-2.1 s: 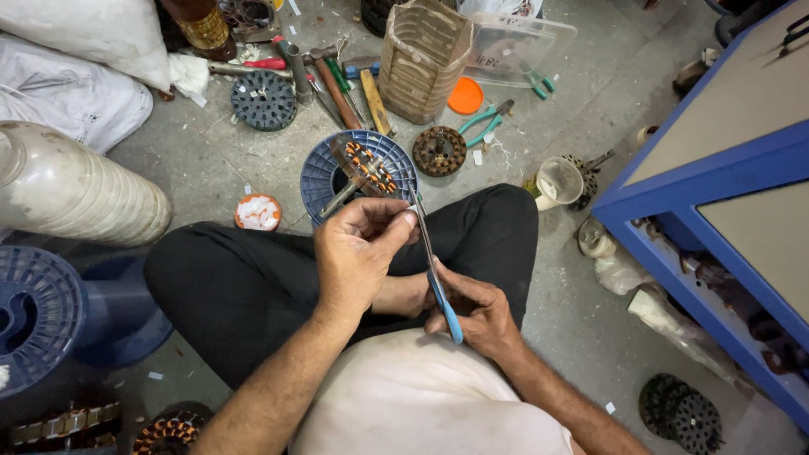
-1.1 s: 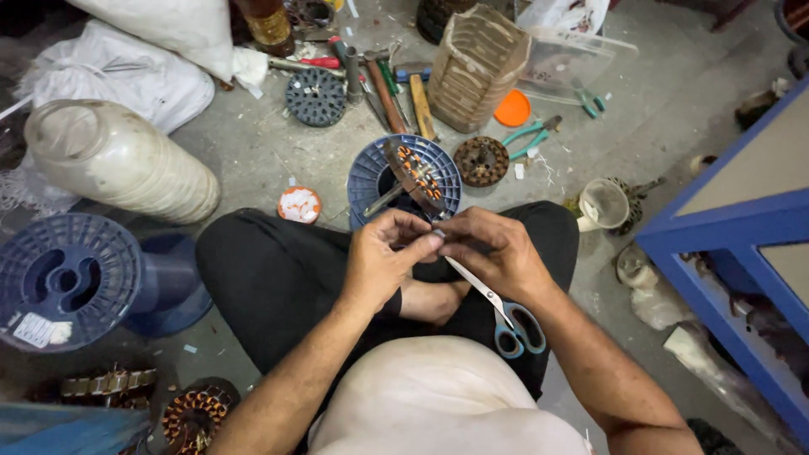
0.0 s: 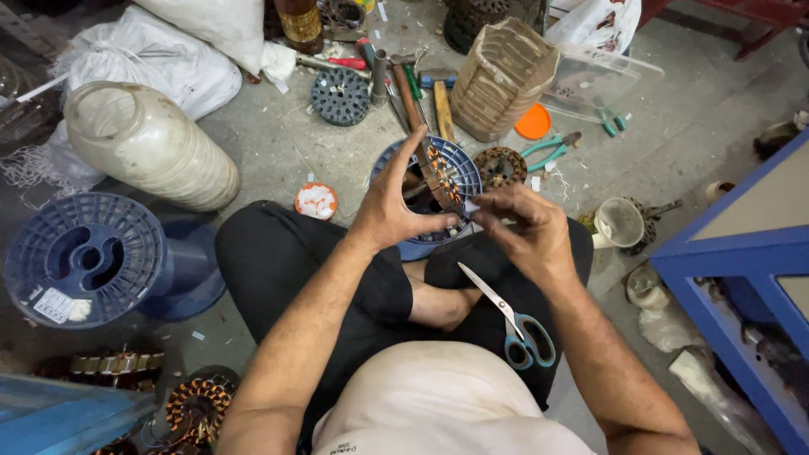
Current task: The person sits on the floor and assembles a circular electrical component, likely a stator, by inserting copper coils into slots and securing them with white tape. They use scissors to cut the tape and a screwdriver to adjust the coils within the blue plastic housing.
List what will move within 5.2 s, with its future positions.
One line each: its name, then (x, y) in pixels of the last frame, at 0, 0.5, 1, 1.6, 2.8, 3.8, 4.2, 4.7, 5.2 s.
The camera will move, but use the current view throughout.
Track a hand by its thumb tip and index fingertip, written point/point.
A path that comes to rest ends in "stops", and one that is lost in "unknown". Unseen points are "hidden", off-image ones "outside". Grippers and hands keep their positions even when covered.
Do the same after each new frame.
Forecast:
small white insulation strip: (471, 206) (465, 201) hidden hidden hidden (435, 186) hidden hidden hidden
left hand: (454, 223)/(420, 126) (439, 231)/(422, 129) (417, 197)/(426, 145) (422, 192)/(429, 147) (422, 200)/(428, 145) (420, 200)/(408, 174) (413, 194)/(413, 186) (413, 190)/(410, 184) (418, 210)/(399, 139)
right hand: (479, 218)/(477, 201) (473, 211)/(468, 193) (452, 191)/(437, 175) (451, 188)/(434, 181) (447, 194)/(435, 179) (448, 190)/(449, 180) (439, 191)/(439, 181) (433, 188)/(432, 161) (494, 235)/(493, 223)

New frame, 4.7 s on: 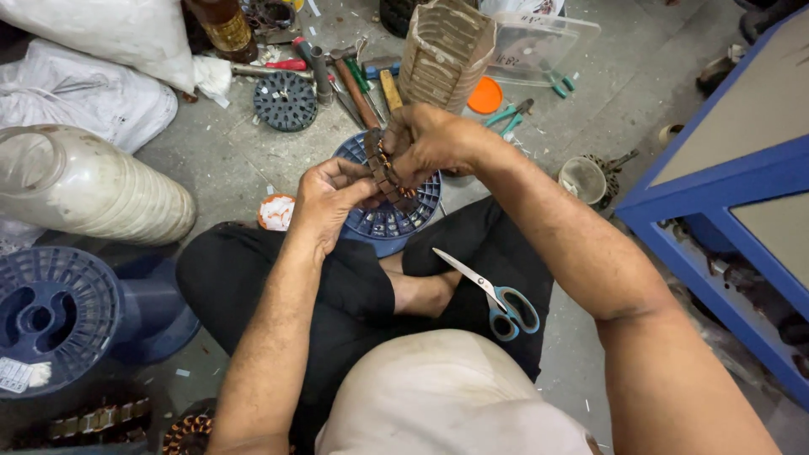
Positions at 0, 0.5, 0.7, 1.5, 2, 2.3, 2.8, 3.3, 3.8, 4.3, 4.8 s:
blue-handled scissors: (487, 287) (487, 287) (487, 287) (487, 287) (487, 287) (487, 287) (485, 286) (486, 288) (486, 290) (508, 239) (477, 221)
small white insulation strip: hidden hidden hidden hidden hidden hidden hidden hidden hidden (418, 235) (433, 251)
left hand: (373, 181)/(369, 174) (380, 201)/(347, 130) (405, 221)/(359, 120) (283, 176)/(282, 163) (282, 199)/(281, 196) (280, 203)/(278, 195) (288, 216)/(278, 207) (278, 224)/(271, 204) (289, 172)/(281, 165) (414, 246)/(408, 235) (426, 263)/(425, 254)
right hand: (393, 175)/(388, 148) (463, 211)/(461, 200) (468, 235)/(470, 223) (448, 217)/(447, 206) (467, 231)/(467, 221) (479, 258)/(477, 247) (487, 312)/(486, 286) (492, 317)/(487, 287) (510, 317)/(502, 284) (471, 300)/(484, 219) (441, 256)/(458, 197)

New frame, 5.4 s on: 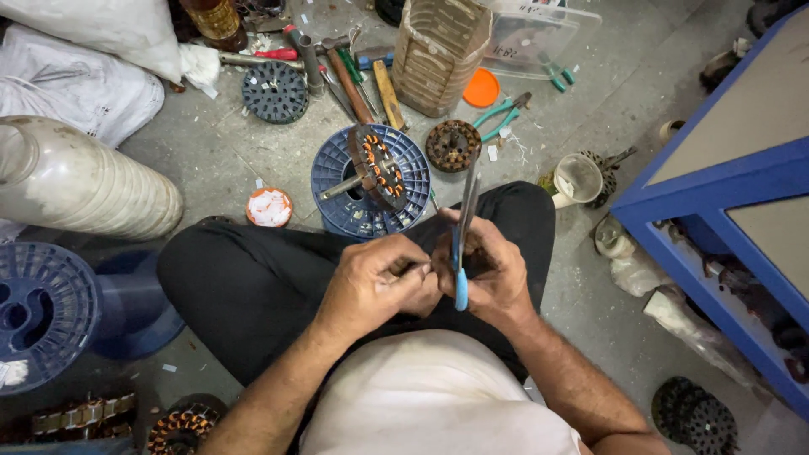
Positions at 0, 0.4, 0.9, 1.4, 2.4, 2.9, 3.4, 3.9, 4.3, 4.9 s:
blue-handled scissors: (461, 240) (467, 220) (440, 269) (441, 270) (477, 287) (471, 291) stops
small white insulation strip: (421, 236) (420, 228) (417, 198) (417, 197) (392, 220) (404, 231) (384, 171) (383, 175) (383, 177) (382, 182)
left hand: (425, 271)/(421, 263) (413, 236)/(415, 224) (413, 205)/(414, 194) (413, 205)/(414, 194) (385, 227)/(384, 219) (398, 238)/(400, 230) (367, 193)/(370, 152) (372, 191)/(369, 156) (373, 192)/(372, 157) (374, 200)/(367, 151)
right hand: (432, 273)/(447, 211) (440, 273)/(468, 196) (432, 333)/(434, 245) (428, 330)/(438, 243) (494, 307)/(481, 293) (415, 242)/(409, 230) (407, 188)/(392, 173) (400, 184)/(383, 176) stops

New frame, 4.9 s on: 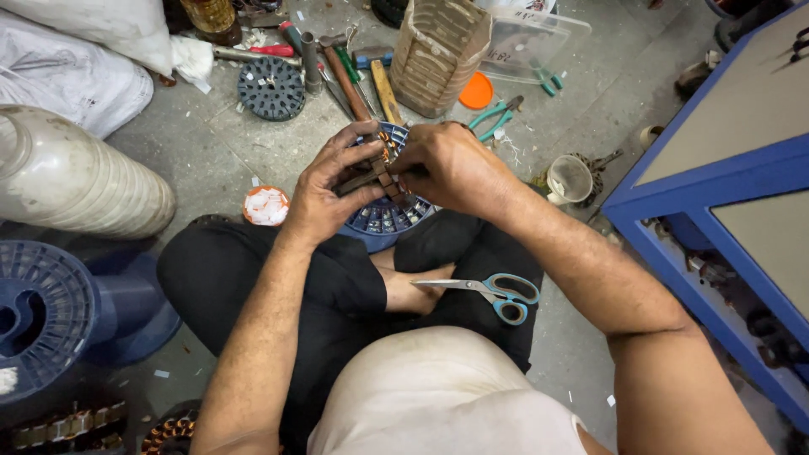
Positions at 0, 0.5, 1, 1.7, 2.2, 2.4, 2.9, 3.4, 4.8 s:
copper-wound stator with shaft: (386, 173) (386, 168) (385, 167) (382, 168) (385, 164) (384, 166) (386, 161) (388, 159) (391, 158)
left hand: (385, 197)/(381, 148) (387, 194)/(380, 149) (386, 193)/(379, 148) (383, 192)/(377, 145) (372, 188)/(367, 176) (370, 185)/(369, 178) (370, 184)/(365, 173) (363, 173)/(359, 162) (382, 191)/(374, 129)
right hand: (408, 183)/(397, 171) (407, 187)/(400, 173) (401, 189)/(397, 173) (402, 183)/(397, 167) (405, 181)/(403, 169) (402, 184)/(399, 171) (401, 175)/(400, 153) (423, 163)/(429, 143) (468, 169)/(485, 154)

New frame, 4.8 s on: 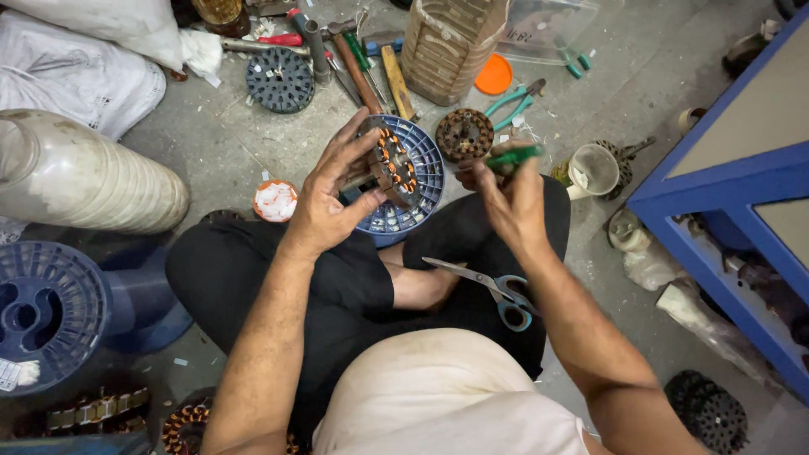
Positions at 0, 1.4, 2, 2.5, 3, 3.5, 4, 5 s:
green-handled screwdriver: (496, 161) (466, 204) (463, 211) (459, 222) (451, 229) (457, 201) (410, 195) (411, 119)
left hand: (386, 196)/(376, 133) (388, 197)/(383, 148) (392, 199)/(385, 148) (392, 200)/(386, 149) (393, 200)/(386, 149) (405, 223)/(365, 175) (407, 216)/(377, 182) (409, 217)/(383, 188)
right hand: (481, 170)/(499, 153) (433, 201)/(464, 187) (429, 205)/(460, 194) (428, 206)/(456, 201) (420, 207)/(442, 211) (422, 200)/(454, 178) (409, 196)/(403, 173) (404, 165)/(402, 104)

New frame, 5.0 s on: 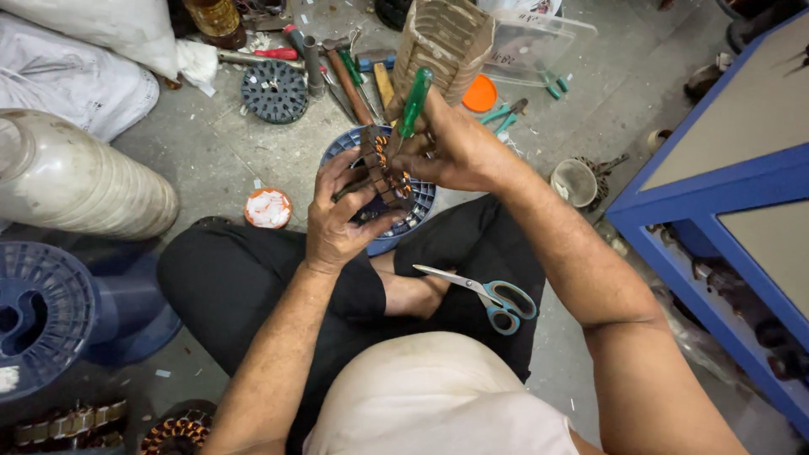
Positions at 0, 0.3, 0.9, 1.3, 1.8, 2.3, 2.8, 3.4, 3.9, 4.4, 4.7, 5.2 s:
blue-handled scissors: (478, 287) (478, 287) (478, 287) (478, 287) (478, 287) (478, 287) (459, 275) stops
green-handled screwdriver: (408, 121) (408, 123) (421, 149) (451, 154) (448, 172) (444, 190) stops
left hand: (403, 217)/(378, 188) (403, 217)/(380, 188) (400, 218)/(378, 186) (244, 173)/(237, 163) (256, 221)/(260, 204) (263, 211)/(264, 200) (259, 216)/(257, 202) (256, 200)/(261, 190) (249, 208)/(250, 200) (253, 207)/(254, 197) (254, 209)/(252, 200) (252, 184)/(253, 171)
right hand: (400, 165)/(399, 107) (401, 166)/(397, 109) (404, 177)/(409, 150) (459, 182)/(460, 158) (439, 194)/(440, 188) (448, 234)/(446, 217) (456, 290)/(451, 270) (465, 297)/(463, 282) (465, 298)/(465, 282) (480, 291)/(466, 277) (481, 290)/(467, 276) (483, 296)/(467, 279)

